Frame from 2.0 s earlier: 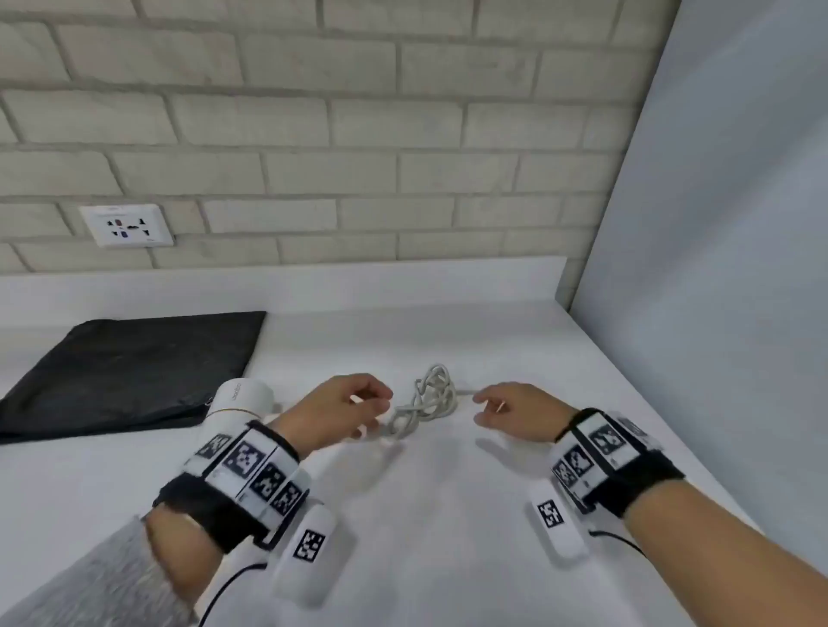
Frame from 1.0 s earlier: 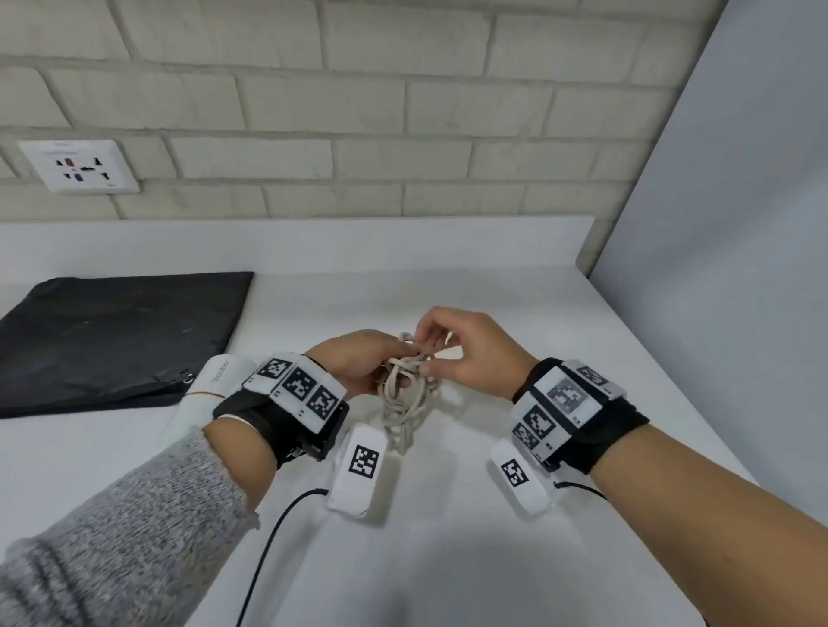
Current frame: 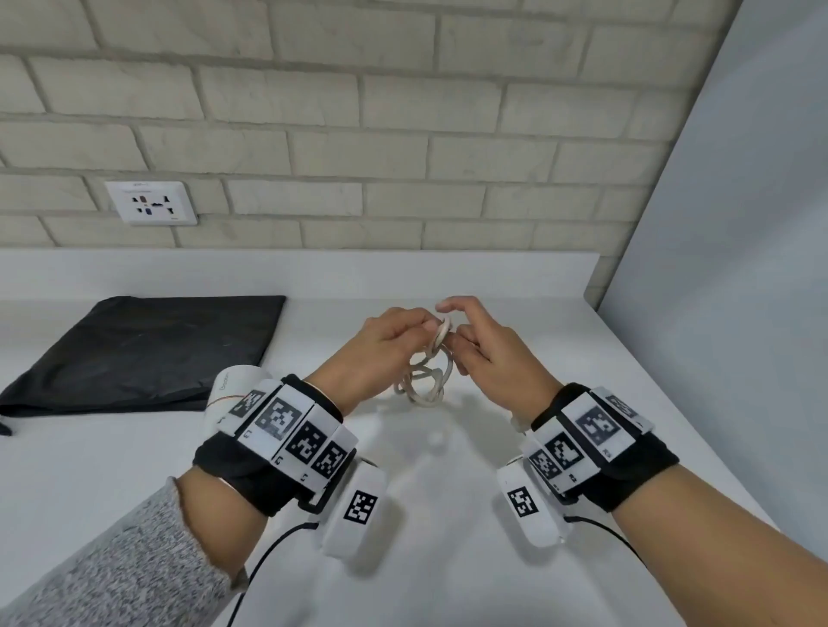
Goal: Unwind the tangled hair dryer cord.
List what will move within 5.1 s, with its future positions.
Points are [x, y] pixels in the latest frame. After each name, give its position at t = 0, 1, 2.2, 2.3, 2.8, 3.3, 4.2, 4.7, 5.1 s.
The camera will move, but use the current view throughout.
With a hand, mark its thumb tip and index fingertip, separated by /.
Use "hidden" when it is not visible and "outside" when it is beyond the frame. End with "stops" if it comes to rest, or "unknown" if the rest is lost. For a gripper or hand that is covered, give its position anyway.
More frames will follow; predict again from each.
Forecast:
white hair dryer with cord: [426, 372] [408, 383] [430, 398] [430, 396] [425, 428] [419, 412] [406, 416] [418, 423] [419, 428]
left hand: [430, 319]/[445, 338] [365, 308]/[354, 329] [383, 299]/[418, 302] [407, 328]/[432, 307] [458, 385]/[446, 392] [441, 368]/[428, 371] [399, 313]/[389, 351] [364, 328]/[391, 371] [316, 312]/[322, 343]
right hand: [450, 333]/[438, 320] [464, 346]/[462, 359] [465, 336]/[463, 352] [470, 317]/[469, 355] [519, 355]/[515, 280] [449, 358]/[447, 359] [451, 366]/[449, 379] [461, 365]/[462, 379] [481, 358]/[478, 378]

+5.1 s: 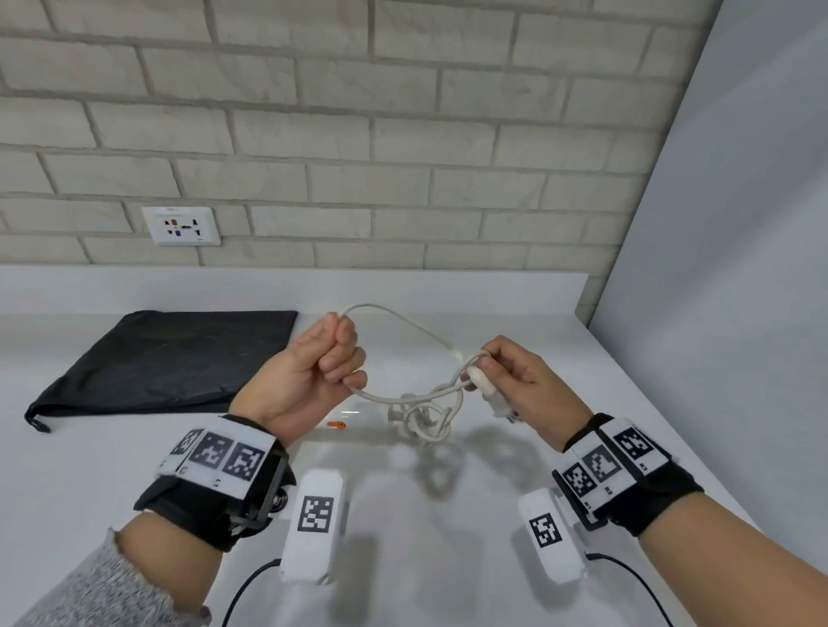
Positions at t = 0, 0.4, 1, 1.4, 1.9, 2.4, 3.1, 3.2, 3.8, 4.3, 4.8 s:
white hair dryer with cord: [424, 407] [401, 404] [415, 389] [441, 385] [415, 391] [425, 421] [406, 412] [408, 414] [412, 407] [432, 410] [448, 430]
left hand: [342, 310]/[345, 337] [293, 304]/[305, 319] [315, 317]/[328, 324] [474, 404]/[445, 368] [417, 366]/[417, 370] [447, 406]/[426, 406] [417, 355]/[413, 383] [413, 345]/[408, 378] [388, 334]/[386, 366] [403, 341]/[395, 373] [448, 355]/[431, 386]
right hand: [477, 356]/[475, 373] [474, 369]/[476, 382] [497, 346]/[474, 359] [490, 355]/[493, 352] [485, 369]/[473, 345] [457, 333]/[458, 345] [410, 375]/[410, 358] [413, 371]/[411, 331] [478, 378]/[465, 400] [532, 353]/[525, 369] [451, 399]/[441, 356]

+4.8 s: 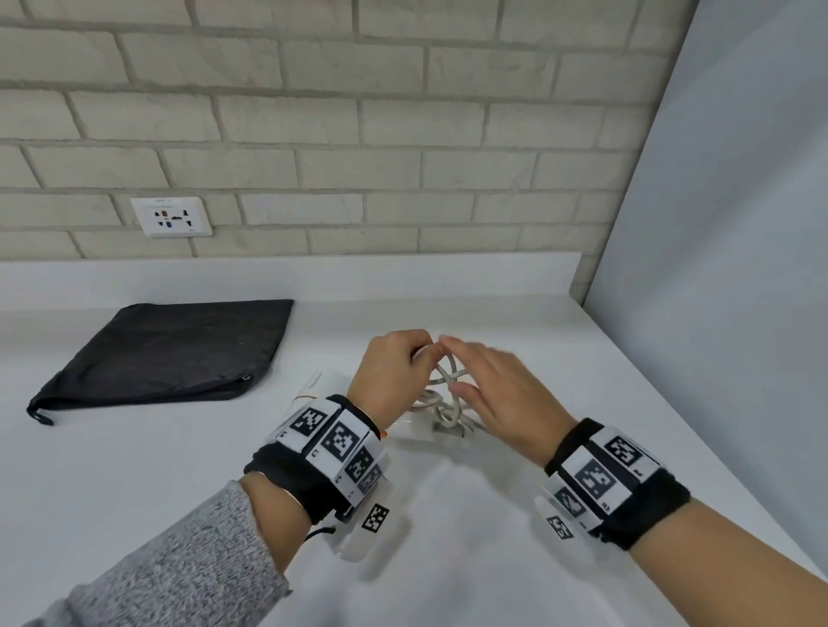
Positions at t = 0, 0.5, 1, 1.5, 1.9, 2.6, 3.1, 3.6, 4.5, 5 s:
white hair dryer with cord: [445, 406] [448, 391] [440, 415] [438, 416] [438, 418] [413, 387] [421, 395] [424, 402] [433, 408] [448, 406]
left hand: [442, 334]/[427, 364] [422, 346]/[404, 366] [424, 374]/[408, 382] [419, 381]/[398, 384] [399, 366]/[425, 355] [422, 339]/[440, 316] [453, 336]/[457, 339] [392, 307]/[403, 344] [441, 322]/[439, 305] [264, 275]/[274, 284]
right hand: [447, 375]/[436, 334] [626, 291]/[619, 299] [506, 370]/[461, 327] [507, 329]/[510, 347] [555, 326]/[558, 351] [464, 322]/[471, 326] [464, 324]/[471, 326] [475, 328]/[483, 338] [452, 333]/[464, 345] [505, 352]/[513, 361]

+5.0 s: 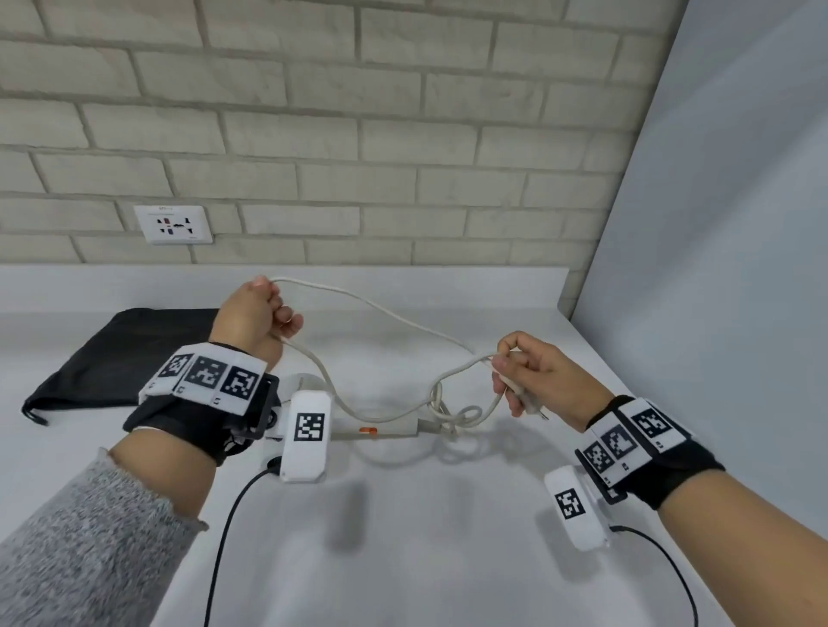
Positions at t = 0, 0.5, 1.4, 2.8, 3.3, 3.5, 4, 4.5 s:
white hair dryer with cord: [437, 408] [453, 396] [450, 385] [436, 378] [439, 396] [451, 368] [443, 380] [435, 372]
left hand: [265, 281]/[275, 289] [243, 266]/[252, 259] [411, 338]/[423, 335] [404, 320]/[403, 340] [438, 326]/[433, 344] [424, 322]/[422, 341] [433, 317]/[435, 332] [383, 319]/[384, 337]
right hand: [492, 357]/[499, 366] [520, 342]/[521, 360] [505, 321]/[489, 327] [481, 360]/[490, 362] [438, 350]/[435, 335] [502, 282]/[498, 300] [453, 349]/[427, 308] [588, 223]/[573, 236]

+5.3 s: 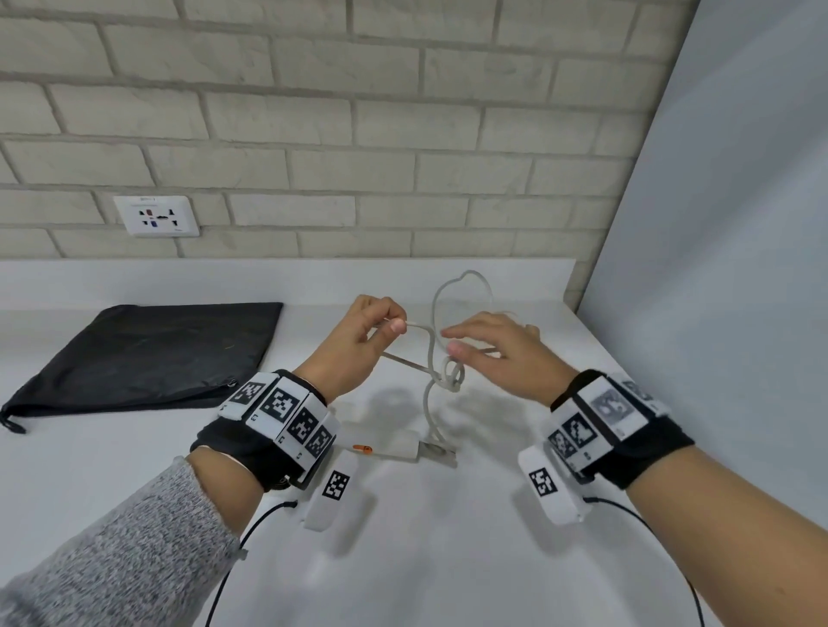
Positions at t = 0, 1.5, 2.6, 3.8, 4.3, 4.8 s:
white hair dryer with cord: [442, 381] [443, 363] [449, 413] [469, 416] [473, 410] [479, 377]
left hand: [402, 319]/[406, 331] [364, 279]/[360, 302] [470, 371]/[446, 383] [386, 217]/[399, 251] [458, 356]/[424, 384] [461, 315]/[466, 342]
right hand: [446, 347]/[438, 325] [528, 345]/[522, 364] [457, 320]/[473, 349] [549, 353]/[543, 361] [511, 336]/[530, 335] [556, 290]/[559, 284]

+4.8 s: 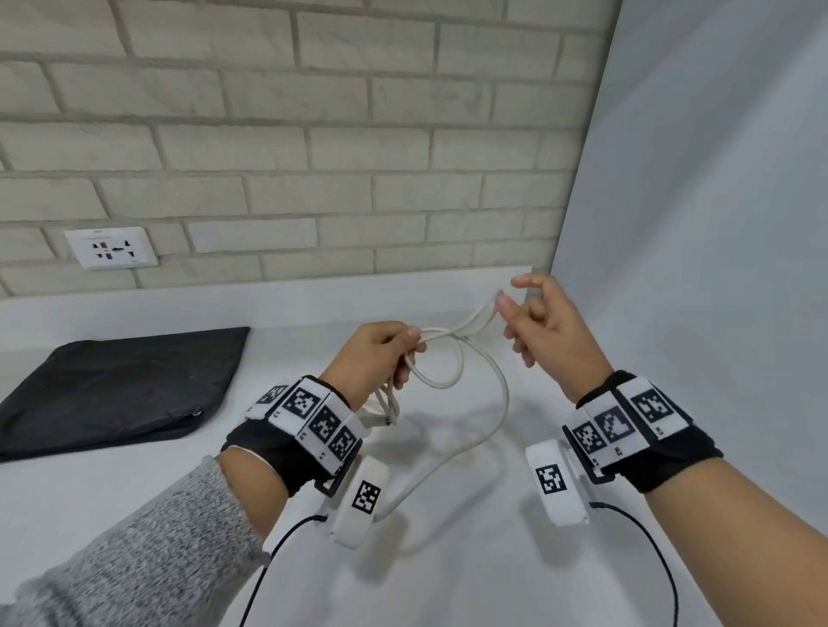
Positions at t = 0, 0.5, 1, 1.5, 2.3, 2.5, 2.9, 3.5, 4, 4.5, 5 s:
white hair dryer with cord: [437, 383] [424, 384] [401, 372] [408, 381] [383, 383] [379, 386] [364, 402] [357, 391] [375, 396] [394, 381] [365, 378]
left hand: [417, 326]/[423, 351] [406, 321]/[406, 340] [302, 260]/[304, 278] [405, 336]/[425, 359] [386, 318]/[389, 333] [356, 318]/[362, 337] [344, 322]/[351, 345] [346, 326]/[357, 349] [348, 338]/[351, 349] [392, 353]/[387, 392] [363, 366]/[362, 361]
right hand: [500, 296]/[503, 290] [470, 304]/[449, 312] [472, 319]/[464, 338] [459, 257]/[447, 276] [397, 352]/[389, 341] [481, 270]/[473, 292] [497, 324]/[498, 295] [394, 334]/[397, 341] [418, 361]/[416, 313] [428, 306]/[435, 302] [412, 314]/[415, 399]

